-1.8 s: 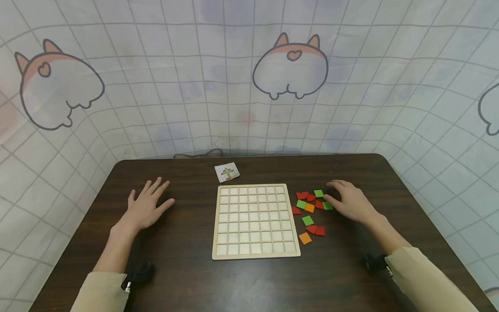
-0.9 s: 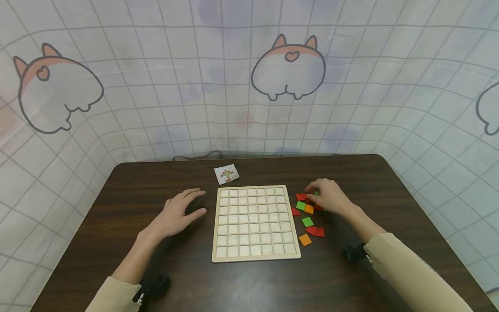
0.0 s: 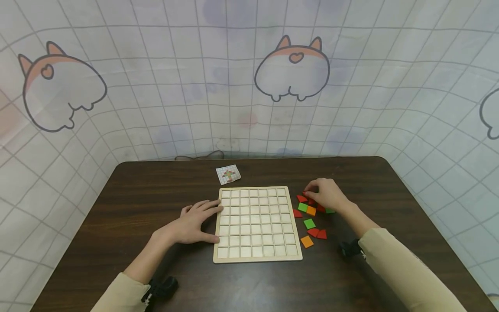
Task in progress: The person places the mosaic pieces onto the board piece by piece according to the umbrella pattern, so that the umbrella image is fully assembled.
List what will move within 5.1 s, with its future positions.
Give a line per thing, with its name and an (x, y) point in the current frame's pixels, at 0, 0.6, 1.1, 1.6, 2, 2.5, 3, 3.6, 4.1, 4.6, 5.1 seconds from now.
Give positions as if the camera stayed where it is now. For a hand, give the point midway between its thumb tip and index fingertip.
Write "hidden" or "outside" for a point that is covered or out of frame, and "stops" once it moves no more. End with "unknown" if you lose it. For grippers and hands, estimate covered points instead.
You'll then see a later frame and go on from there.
red triangle tile: (306, 196) (306, 194) (303, 191) (301, 189) (287, 191) (269, 197) (259, 199) (254, 202) stops
right hand: (302, 192) (302, 191) (300, 190) (298, 188) (284, 191) (269, 196) (259, 198) (254, 200) (253, 200) (254, 199) (266, 194)

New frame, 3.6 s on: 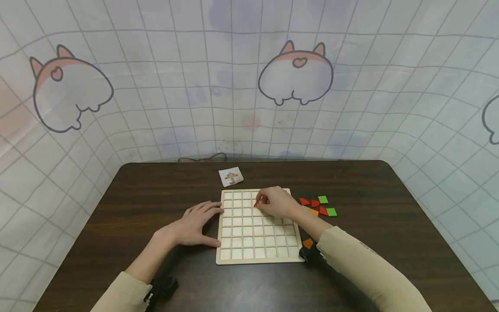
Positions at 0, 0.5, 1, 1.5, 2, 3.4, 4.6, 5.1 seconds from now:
right hand: (256, 202) (256, 202) (256, 201) (269, 197) (289, 193) (316, 202) (307, 202) (306, 196)

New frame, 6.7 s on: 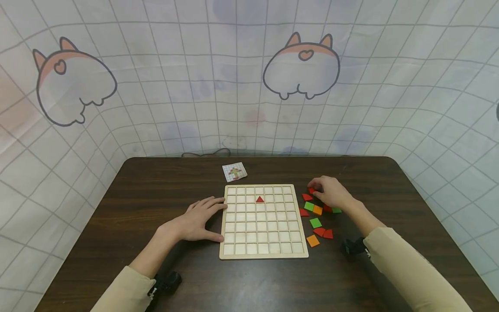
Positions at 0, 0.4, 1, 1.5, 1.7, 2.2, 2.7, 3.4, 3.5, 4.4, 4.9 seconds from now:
red quarter-circle tile: (312, 191) (312, 189) (312, 191) (312, 189) (311, 190) (310, 189) (300, 188) (275, 199) (273, 199) (253, 207) (251, 208)
right hand: (307, 189) (307, 189) (309, 187) (308, 189) (308, 189) (308, 188) (298, 188) (275, 197) (273, 198) (253, 204) (251, 205)

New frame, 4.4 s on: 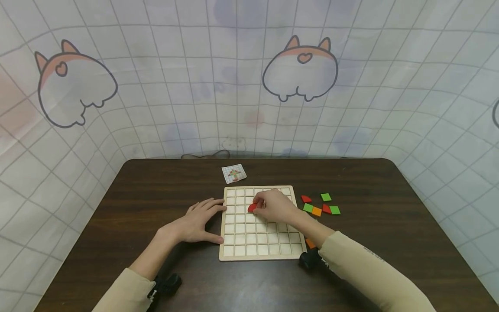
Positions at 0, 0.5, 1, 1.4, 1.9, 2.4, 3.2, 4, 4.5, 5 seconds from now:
green square tile: (326, 198) (326, 198) (326, 198) (326, 198) (326, 198) (326, 198) (326, 197) (326, 192) (319, 191) (307, 194)
right hand: (253, 206) (250, 206) (251, 207) (255, 208) (289, 199) (319, 193) (324, 195) (325, 191) (318, 190) (308, 193)

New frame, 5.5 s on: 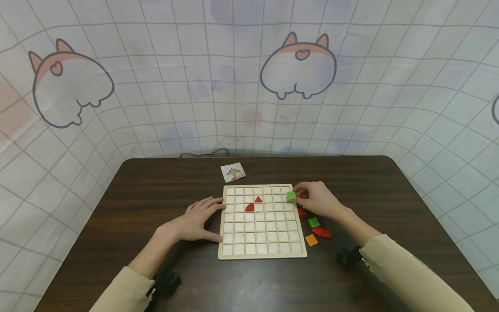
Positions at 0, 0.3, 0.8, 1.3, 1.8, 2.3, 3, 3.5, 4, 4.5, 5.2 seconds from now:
green square tile: (291, 196) (281, 197) (271, 200) (264, 204) (260, 206) stops
right hand: (292, 195) (282, 196) (271, 199) (265, 202) (262, 204) (264, 203) (284, 199) (298, 196) stops

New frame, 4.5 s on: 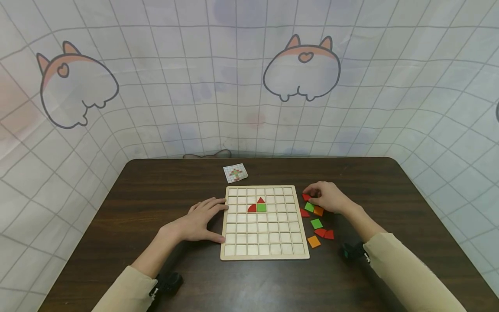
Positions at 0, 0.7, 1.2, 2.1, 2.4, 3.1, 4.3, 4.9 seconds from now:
red quarter-circle tile: (307, 198) (306, 196) (307, 195) (297, 196) (291, 199) (277, 205) (271, 207) (271, 207)
right hand: (304, 196) (303, 195) (303, 194) (293, 195) (287, 198) (275, 204) (269, 207) (284, 201)

